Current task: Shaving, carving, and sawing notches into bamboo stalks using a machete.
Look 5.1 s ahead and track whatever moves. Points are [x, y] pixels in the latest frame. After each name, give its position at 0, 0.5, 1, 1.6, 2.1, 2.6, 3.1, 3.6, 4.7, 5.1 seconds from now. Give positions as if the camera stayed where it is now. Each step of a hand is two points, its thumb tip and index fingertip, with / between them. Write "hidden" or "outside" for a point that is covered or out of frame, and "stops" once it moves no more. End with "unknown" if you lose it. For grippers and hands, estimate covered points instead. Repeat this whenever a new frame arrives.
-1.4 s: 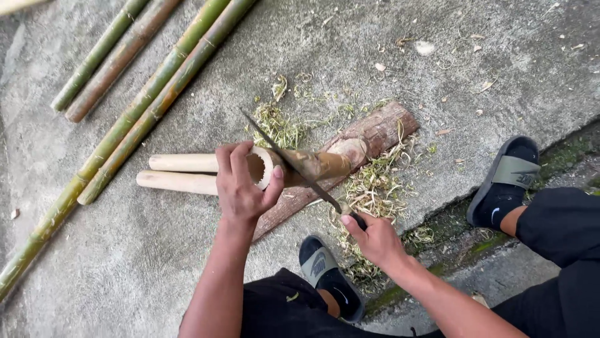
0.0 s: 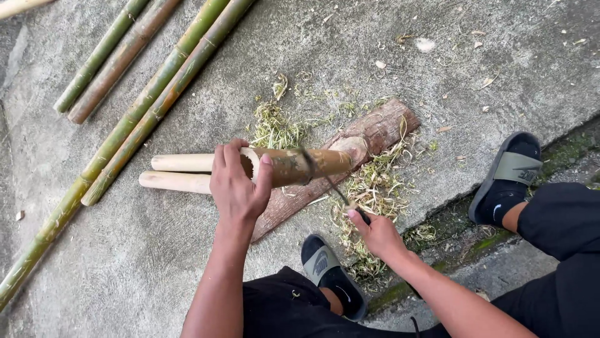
machete with black handle: [339, 193] [330, 192] [339, 191] [350, 190] [340, 192] [350, 188] [334, 190] [342, 183] [368, 185] [370, 160]
short olive-brown bamboo tube: [294, 166] [294, 164] [291, 166] [294, 168] [292, 167] [294, 168] [295, 169] [297, 165] [296, 170] [310, 191]
left hand: [264, 159]/[245, 147] [262, 158]/[243, 147] [258, 159]/[239, 148] [261, 157]/[241, 146] [261, 155]/[240, 146] [259, 155]/[238, 147] [263, 153]/[241, 147] [265, 152]/[241, 146] [281, 170]/[237, 150] [304, 183]/[266, 144]
right hand: [351, 214]/[361, 235] [348, 215]/[362, 234] [351, 211]/[362, 231] [361, 212]/[372, 232] [355, 214]/[367, 231] [359, 208]/[371, 232] [345, 212]/[352, 227] [350, 202]/[363, 224] [373, 219]/[381, 214] [353, 193]/[367, 193]

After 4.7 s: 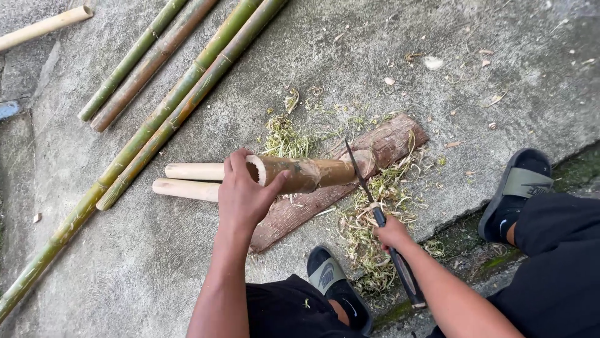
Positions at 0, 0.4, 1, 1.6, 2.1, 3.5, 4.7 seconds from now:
machete with black handle: [369, 197] [373, 169] [356, 211] [338, 211] [356, 211] [343, 209] [347, 215]
short olive-brown bamboo tube: [303, 175] [315, 195] [300, 180] [306, 172] [303, 173] [300, 170] [306, 180]
left hand: [288, 174]/[248, 153] [310, 186]/[276, 147] [285, 166]/[255, 138] [279, 157]/[260, 149] [273, 157]/[260, 151] [271, 154]/[254, 152] [279, 171]/[265, 160]
right hand: [374, 231]/[381, 227] [356, 200]/[369, 201] [358, 223]/[364, 245] [352, 228]/[355, 237] [358, 225]/[365, 251] [352, 224]/[351, 236] [354, 228]/[365, 252]

